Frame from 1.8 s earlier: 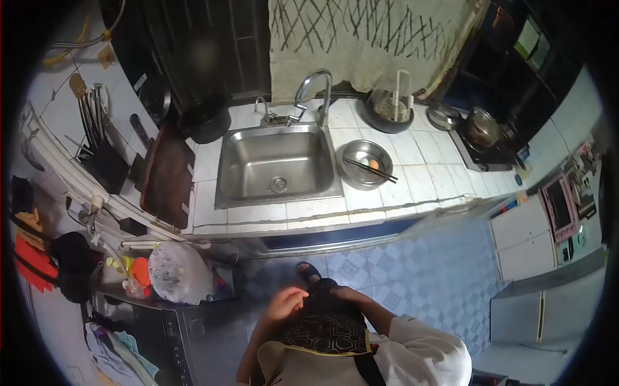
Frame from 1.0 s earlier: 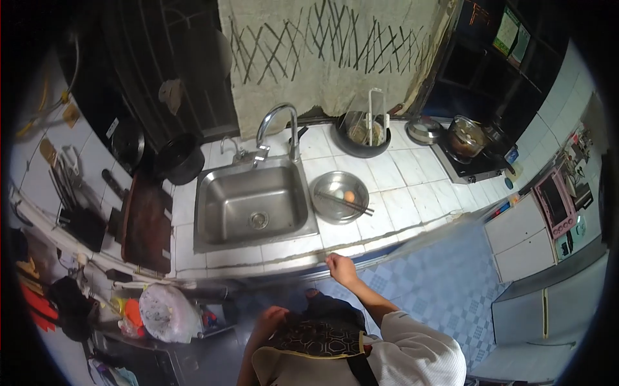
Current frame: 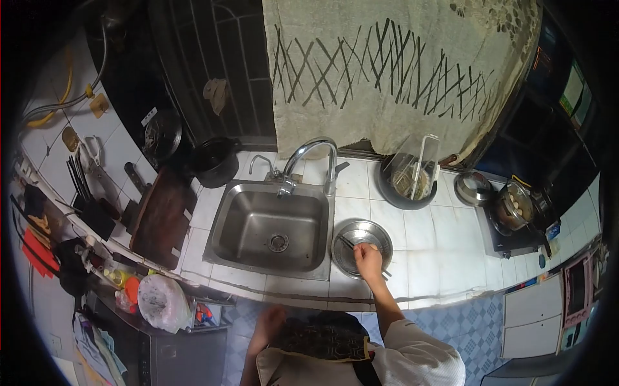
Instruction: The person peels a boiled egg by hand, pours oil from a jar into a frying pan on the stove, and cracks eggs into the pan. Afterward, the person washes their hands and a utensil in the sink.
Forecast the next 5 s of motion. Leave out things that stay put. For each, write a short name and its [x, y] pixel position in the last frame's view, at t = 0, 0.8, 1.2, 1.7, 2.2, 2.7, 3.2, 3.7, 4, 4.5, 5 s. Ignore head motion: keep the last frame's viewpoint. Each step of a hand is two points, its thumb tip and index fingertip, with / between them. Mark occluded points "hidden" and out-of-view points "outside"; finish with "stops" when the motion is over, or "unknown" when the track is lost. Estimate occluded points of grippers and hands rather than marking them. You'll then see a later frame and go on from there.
left hand: [282, 314]/[284, 315] [294, 311]/[297, 311] [327, 329]/[329, 330] [392, 372]/[392, 372] [488, 362]/[485, 362] [515, 327]/[512, 330] [540, 278]/[538, 280] [539, 268]/[539, 266] [537, 268]/[536, 266] [518, 269]/[516, 267] [513, 269]/[512, 268]
right hand: [358, 248]/[359, 248] [385, 252]/[384, 250] [438, 323]/[442, 317] outside/[455, 384] [509, 360]/[511, 357] [528, 333]/[528, 331] [549, 279]/[548, 278] [553, 236]/[553, 235] [550, 223]/[550, 220] [513, 203]/[511, 198] [508, 206]/[505, 199]

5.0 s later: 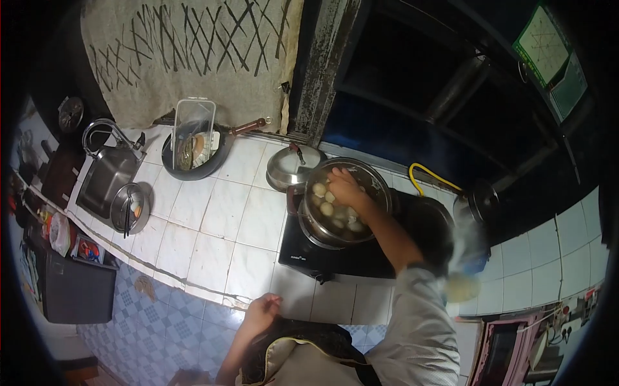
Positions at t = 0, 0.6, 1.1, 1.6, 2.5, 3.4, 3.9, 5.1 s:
pale greenish boiled egg: hidden [341, 192] [246, 240] [240, 249] [245, 240] [241, 234] [241, 236] [245, 239]
left hand: [277, 304]/[279, 301] [298, 307]/[300, 304] [223, 308]/[226, 307] [219, 291]/[220, 289] [243, 245]/[241, 235] [218, 236]/[221, 238] [214, 251]/[221, 255] [229, 272]/[229, 267]
right hand: [337, 203]/[333, 189] [340, 209]/[338, 194] [251, 247]/[246, 236] [265, 273]/[264, 267] [254, 245]/[254, 240] [251, 233]/[252, 234] [263, 246]/[263, 244] [253, 247]/[251, 242]

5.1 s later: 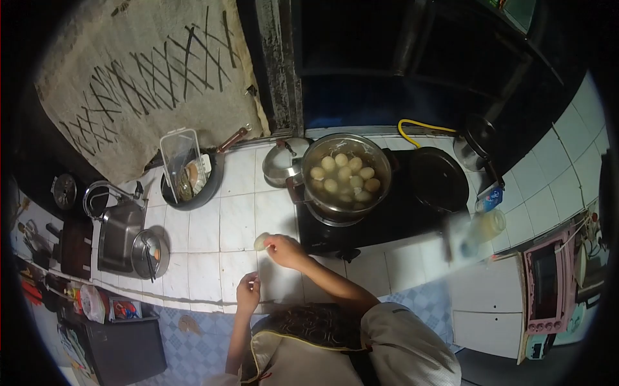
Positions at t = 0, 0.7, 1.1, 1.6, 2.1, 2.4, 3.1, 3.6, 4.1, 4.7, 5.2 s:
pale greenish boiled egg: [262, 242] [260, 242] [258, 243] [259, 242] [256, 240] [255, 238] [254, 236] [252, 234] [249, 231] [246, 229] [243, 231]
left hand: [257, 279]/[256, 274] [257, 247]/[253, 245] [256, 245]/[253, 246] [251, 246]/[249, 247] [258, 245]/[251, 244] [258, 241]/[250, 241] [251, 242]/[245, 240] [248, 240]/[242, 240] [240, 235]/[238, 235] [236, 232]/[236, 234] [233, 234]/[229, 230]
right hand: [271, 247]/[268, 244] [265, 241]/[261, 236] [261, 240]/[260, 235] [261, 239]/[261, 235] [260, 241]/[261, 235] [258, 238]/[259, 232] [263, 232]/[265, 227] [261, 232]/[264, 227] [259, 230]/[262, 224] [253, 229]/[245, 218] [258, 236]/[245, 217]

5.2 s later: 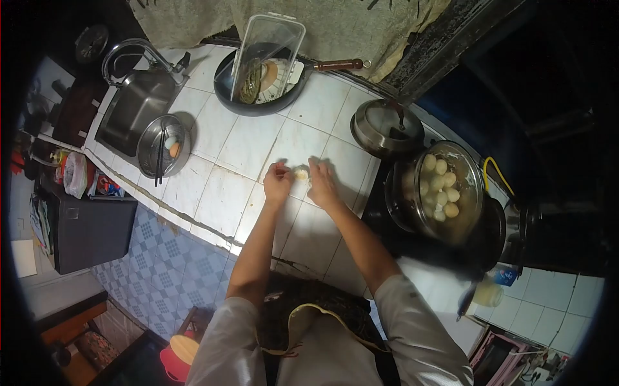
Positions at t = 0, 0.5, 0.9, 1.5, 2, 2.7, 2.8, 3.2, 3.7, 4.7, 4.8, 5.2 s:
pale greenish boiled egg: [301, 175] [306, 177] [306, 177] [303, 181] [219, 209] [60, 185] [57, 178] hidden hidden hidden hidden hidden
left hand: [288, 172]/[283, 164] [273, 178]/[270, 170] [279, 182]/[283, 168] [295, 186]/[300, 167] [212, 217]/[209, 194] [59, 191]/[54, 183] [55, 186]/[51, 181] [96, 215]/[96, 210] [112, 226]/[115, 215] [193, 270]/[197, 254] [185, 262]/[188, 246] [145, 222]/[149, 208]
right hand: [315, 190]/[312, 161] [326, 194]/[331, 170] [325, 192]/[322, 171] [311, 193]/[311, 172] [226, 225]/[223, 198] [66, 192]/[62, 177] [63, 183]/[61, 169] [98, 208]/[100, 206] [126, 230]/[132, 225] [228, 243]/[234, 244] [214, 230]/[220, 230] [159, 164]/[161, 158]

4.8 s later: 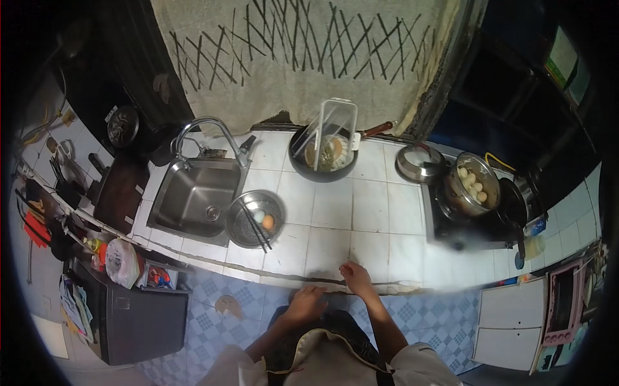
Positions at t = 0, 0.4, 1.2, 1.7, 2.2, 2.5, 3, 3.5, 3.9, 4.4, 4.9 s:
brown egg: [268, 222] [268, 222] [317, 248] [358, 268] [465, 328] [485, 338] [515, 319] [533, 266] hidden hidden hidden
pale blue egg: [259, 217] [259, 217] [319, 239] [370, 255] [476, 322] [495, 336] [522, 316] [536, 260] hidden hidden hidden
left hand: [325, 303]/[324, 289] [269, 282]/[269, 269] [250, 276]/[249, 267] [318, 286]/[325, 277] [443, 342]/[447, 335] [466, 348]/[468, 342] [507, 321]/[506, 318] [523, 286]/[521, 281] [526, 273]/[523, 267] stops
right hand: [341, 269]/[343, 269] [270, 229]/[270, 224] [253, 217]/[251, 204] [356, 263]/[370, 246] [471, 324]/[479, 317] [495, 333]/[498, 331] [522, 313]/[523, 312] [536, 259]/[535, 256] [525, 214]/[524, 217] [517, 217]/[521, 218] [517, 217]/[517, 216]

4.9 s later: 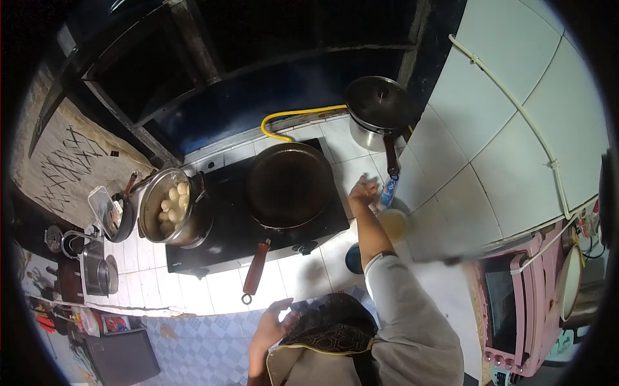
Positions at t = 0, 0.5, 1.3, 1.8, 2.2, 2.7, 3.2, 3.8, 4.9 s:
cream boiled egg: hidden hidden hidden hidden hidden hidden hidden [161, 215] [114, 242]
left hand: [294, 314]/[289, 302] [312, 302]/[309, 290] [326, 307]/[323, 295] [304, 312]/[307, 322] [211, 325]/[215, 332] [158, 308]/[166, 312] [153, 301]/[160, 304] [152, 299]/[160, 303] [128, 273]/[134, 266]
right hand: [362, 178]/[368, 175] [349, 234]/[357, 218] [404, 229]/[407, 220] [381, 232]/[383, 224] [200, 228]/[198, 228] [169, 206]/[170, 203] [158, 216]/[157, 210] [163, 218]/[162, 210] [120, 244]/[111, 238]

